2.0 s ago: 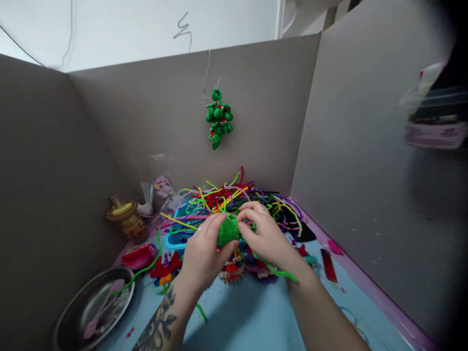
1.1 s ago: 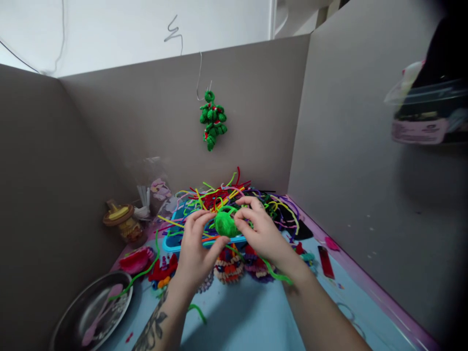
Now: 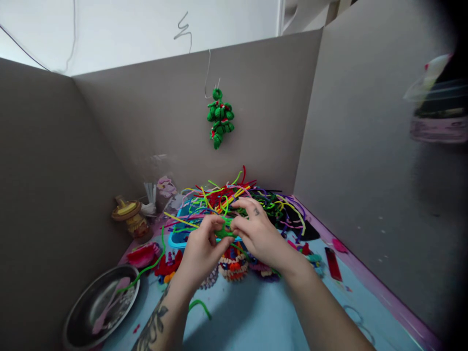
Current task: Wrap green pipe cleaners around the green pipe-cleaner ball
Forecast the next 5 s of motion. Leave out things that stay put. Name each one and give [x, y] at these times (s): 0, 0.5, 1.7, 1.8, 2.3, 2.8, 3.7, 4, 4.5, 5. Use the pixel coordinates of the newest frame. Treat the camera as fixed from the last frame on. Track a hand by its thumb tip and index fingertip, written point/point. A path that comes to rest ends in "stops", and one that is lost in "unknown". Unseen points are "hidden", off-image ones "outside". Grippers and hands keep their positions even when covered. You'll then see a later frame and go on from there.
green pipe-cleaner ball with a loose tail: [225, 228] [224, 222] [225, 222] [227, 222] [226, 222] [225, 220] [223, 222] [225, 219] [225, 219] [227, 235]
left hand: [228, 239]/[224, 225] [222, 230]/[209, 220] [221, 225]/[216, 220] [223, 228]/[220, 226] [224, 233]/[224, 234] [224, 234]/[225, 236] [224, 231]/[225, 227] [221, 229]/[225, 230] [223, 228]/[226, 231] [222, 236]/[226, 239]
right hand: [237, 228]/[232, 234] [242, 223]/[236, 224] [237, 219]/[234, 219] [236, 219]/[233, 222] [233, 222]/[232, 230] [228, 228]/[227, 229] [230, 226]/[233, 228] [232, 226]/[232, 229] [233, 224]/[233, 228] [229, 235]/[233, 240]

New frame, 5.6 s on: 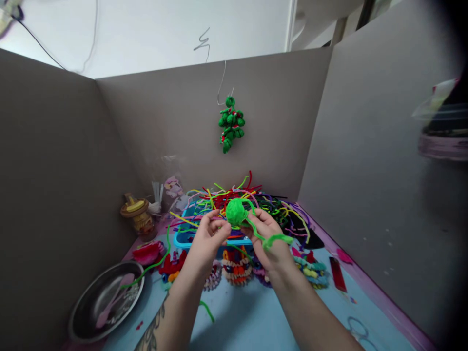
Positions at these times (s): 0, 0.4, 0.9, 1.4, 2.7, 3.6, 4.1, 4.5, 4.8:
right hand: [247, 213]/[250, 215] [240, 218]/[244, 220] [244, 220]/[240, 220] [243, 221]/[242, 222] [241, 219]/[242, 224] [243, 216]/[240, 225] [237, 219]/[234, 227] [241, 217]/[243, 231] [250, 213]/[246, 219]

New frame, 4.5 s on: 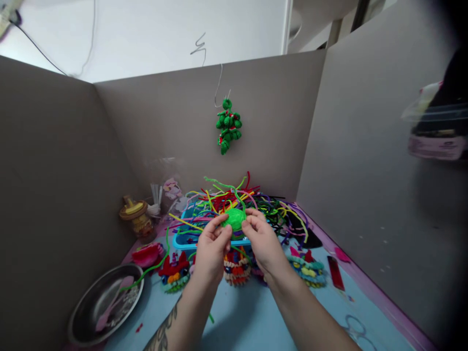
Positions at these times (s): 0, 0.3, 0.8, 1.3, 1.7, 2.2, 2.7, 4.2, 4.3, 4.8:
green pipe-cleaner ball with a loose tail: [235, 219] [231, 218] [236, 221] [240, 216] [233, 220] [232, 220] [228, 218] [236, 224] [237, 228] [239, 228]
left hand: [233, 225]/[227, 216] [224, 221]/[220, 213] [228, 224]/[225, 212] [235, 226]/[229, 210] [230, 224]/[227, 213] [232, 227]/[228, 219] [231, 226]/[223, 218] [228, 235]/[234, 220] [228, 236]/[239, 225] [227, 245]/[241, 235]
right hand: [239, 218]/[241, 231] [247, 214]/[244, 220] [246, 219]/[247, 221] [246, 215]/[244, 220] [236, 225]/[240, 218] [238, 223]/[239, 226] [239, 218]/[241, 227] [244, 217]/[253, 231] stops

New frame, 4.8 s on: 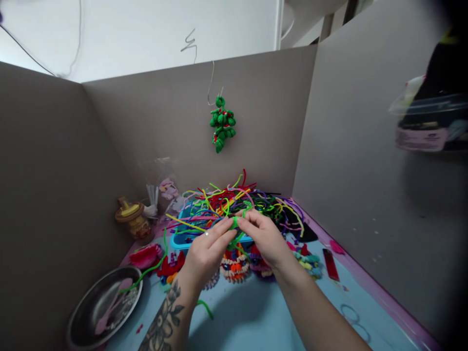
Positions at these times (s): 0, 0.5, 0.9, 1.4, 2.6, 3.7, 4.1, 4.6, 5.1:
green pipe-cleaner ball with a loose tail: [235, 226] [237, 225] [232, 226] [234, 241] [229, 231] [229, 222] [237, 215] [227, 217] [220, 216]
left hand: [223, 243]/[237, 233] [226, 245]/[241, 234] [236, 239]/[229, 211] [234, 242]/[235, 225] [235, 240]/[226, 215] [223, 238]/[232, 231] [232, 232]/[231, 217] [232, 229]/[228, 222] [225, 227]/[222, 222]
right hand: [238, 219]/[246, 230] [236, 218]/[242, 231] [237, 223]/[243, 233] [236, 233]/[245, 243] [233, 225]/[235, 232] [236, 216]/[238, 232] [246, 211]/[245, 226] [237, 217]/[237, 232] [234, 218]/[235, 230]

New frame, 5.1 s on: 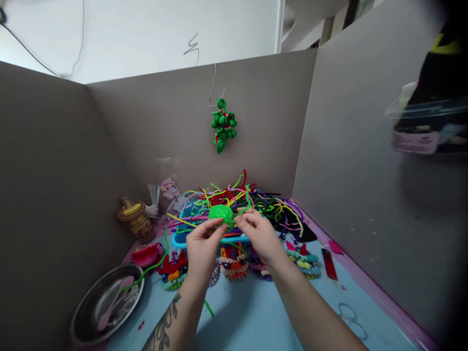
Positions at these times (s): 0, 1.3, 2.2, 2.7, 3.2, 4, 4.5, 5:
green pipe-cleaner ball with a loose tail: [222, 215] [211, 214] [211, 213] [224, 216] [230, 217] [221, 210] stops
left hand: [226, 226]/[223, 221] [208, 220]/[203, 215] [213, 220]/[208, 215] [222, 222]/[218, 218] [229, 226]/[224, 220] [224, 222]/[215, 216] stops
right hand: [235, 217]/[236, 229] [271, 217]/[265, 220] [261, 225]/[258, 230] [247, 224]/[244, 224] [239, 219]/[243, 225] [228, 234]/[230, 228] [229, 236]/[221, 241] [234, 231]/[229, 231]

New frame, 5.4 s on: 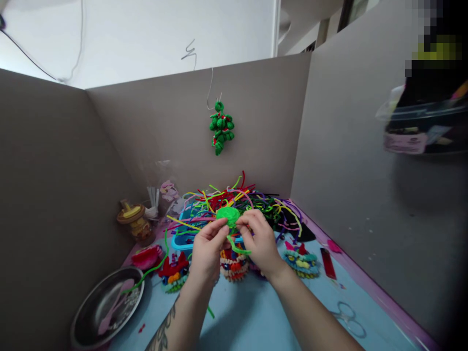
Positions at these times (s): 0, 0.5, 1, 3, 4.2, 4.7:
green pipe-cleaner ball with a loose tail: [228, 216] [228, 216] [230, 217] [237, 218] [221, 222] [222, 228]
left hand: [231, 227]/[226, 220] [230, 228]/[226, 222] [231, 229]/[228, 223] [238, 237]/[234, 231] [224, 228]/[209, 205] [226, 231]/[218, 212]
right hand: [242, 224]/[236, 227] [239, 221]/[238, 222] [236, 222]/[237, 228] [244, 218]/[247, 225] [231, 228]/[230, 228] [235, 226]/[231, 228]

